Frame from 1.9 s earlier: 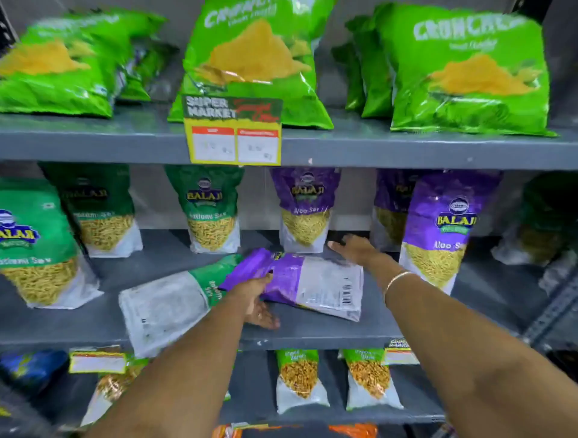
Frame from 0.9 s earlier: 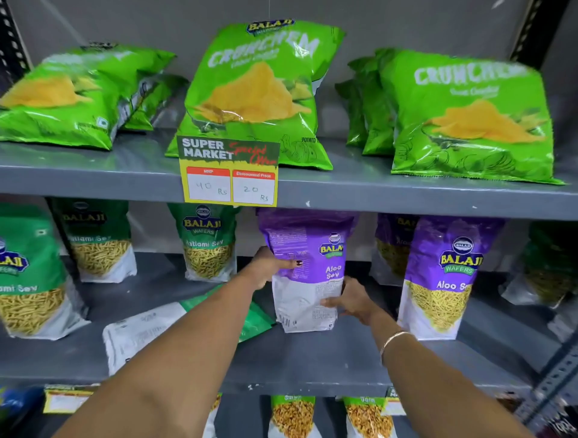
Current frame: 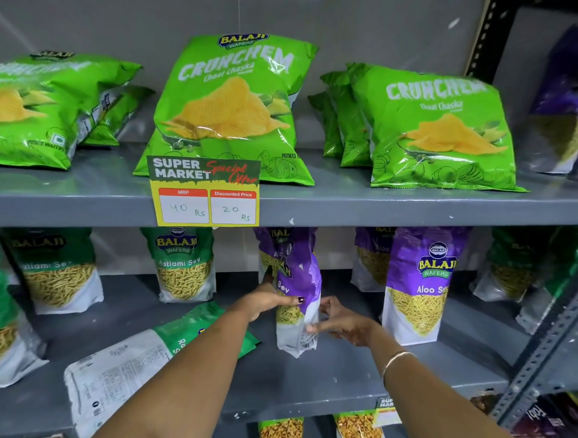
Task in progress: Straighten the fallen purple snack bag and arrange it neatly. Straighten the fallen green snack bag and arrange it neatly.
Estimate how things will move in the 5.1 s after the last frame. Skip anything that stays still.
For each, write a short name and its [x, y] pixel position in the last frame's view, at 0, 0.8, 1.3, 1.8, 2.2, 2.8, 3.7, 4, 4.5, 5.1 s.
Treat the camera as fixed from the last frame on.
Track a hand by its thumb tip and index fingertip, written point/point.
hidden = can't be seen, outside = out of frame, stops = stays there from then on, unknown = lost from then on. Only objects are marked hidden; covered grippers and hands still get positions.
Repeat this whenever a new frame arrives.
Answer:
green Ratlami Sev snack bag: [152, 361] [152, 361] [152, 361] [135, 376] [110, 385] [144, 298] [144, 304] [150, 304] [159, 296] [163, 294]
left hand: [303, 306]/[291, 287] [288, 311]/[272, 290] [260, 323]/[240, 304] [124, 341]/[118, 352] [112, 375]/[104, 383] [131, 337]/[132, 313] [141, 345]/[146, 296] [138, 345]/[143, 296] [142, 337]/[140, 314] outside
right hand: [303, 330]/[315, 308] [316, 317]/[311, 302] [324, 334]/[335, 335] [188, 358]/[197, 379] [157, 352]/[174, 350] [173, 307]/[187, 282] [137, 367]/[165, 317] [158, 359]/[178, 317] [154, 343]/[181, 309] [62, 382]/[71, 391]

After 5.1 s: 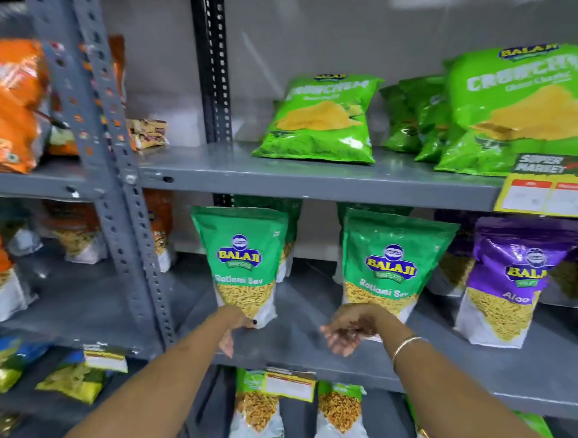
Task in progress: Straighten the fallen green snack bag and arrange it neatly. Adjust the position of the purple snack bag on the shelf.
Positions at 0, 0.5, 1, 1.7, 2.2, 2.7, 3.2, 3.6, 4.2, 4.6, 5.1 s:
purple Aloo Sev snack bag: [510, 282] [510, 282] [510, 282] [510, 282] [510, 282] [510, 282] [510, 282] [509, 281] [509, 293] [534, 311] [545, 317]
green Ratlami Sev snack bag: [388, 274] [388, 274] [388, 274] [388, 274] [384, 273] [387, 296] stops
green Ratlami Sev snack bag: [241, 266] [243, 264] [242, 281] [229, 285] stops
left hand: [258, 324]/[238, 335] [230, 316]/[220, 302] [222, 330]/[212, 317] [298, 353]/[296, 345] [356, 325]/[343, 306] [359, 346]/[340, 328] [362, 361]/[342, 343] [454, 368]/[452, 369] [523, 350]/[482, 327] [530, 373]/[484, 346] [530, 373]/[481, 346]
right hand: [319, 332]/[329, 340] [248, 310]/[262, 291] [241, 328]/[266, 307] [353, 347]/[378, 340] [385, 330]/[393, 305] [390, 354]/[398, 323] [397, 360]/[410, 333] [501, 351]/[516, 348] [514, 352]/[515, 332] [545, 378]/[535, 354] [551, 384]/[538, 357]

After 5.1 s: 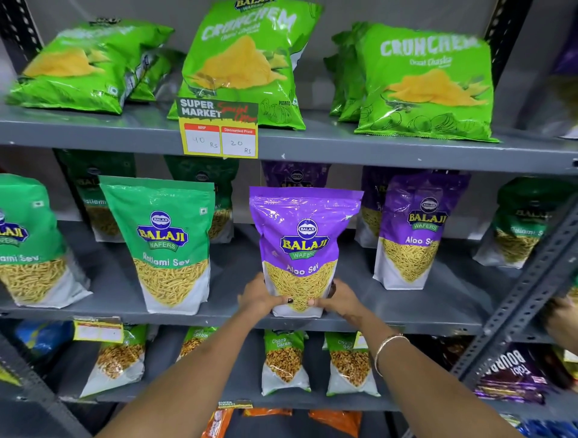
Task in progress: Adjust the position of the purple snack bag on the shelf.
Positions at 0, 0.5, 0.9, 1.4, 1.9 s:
purple Aloo Sev snack bag: [417, 229] [412, 232] [402, 233] [413, 248] [419, 255]
left hand: [290, 298]/[269, 281] [349, 309]/[340, 310] [404, 277]/[383, 260] [407, 292]/[395, 279] [417, 299]/[398, 286]
right hand: [306, 305]/[316, 287] [388, 288]/[405, 278] [415, 276]/[424, 259] [431, 298]/[430, 282] [437, 306]/[436, 289]

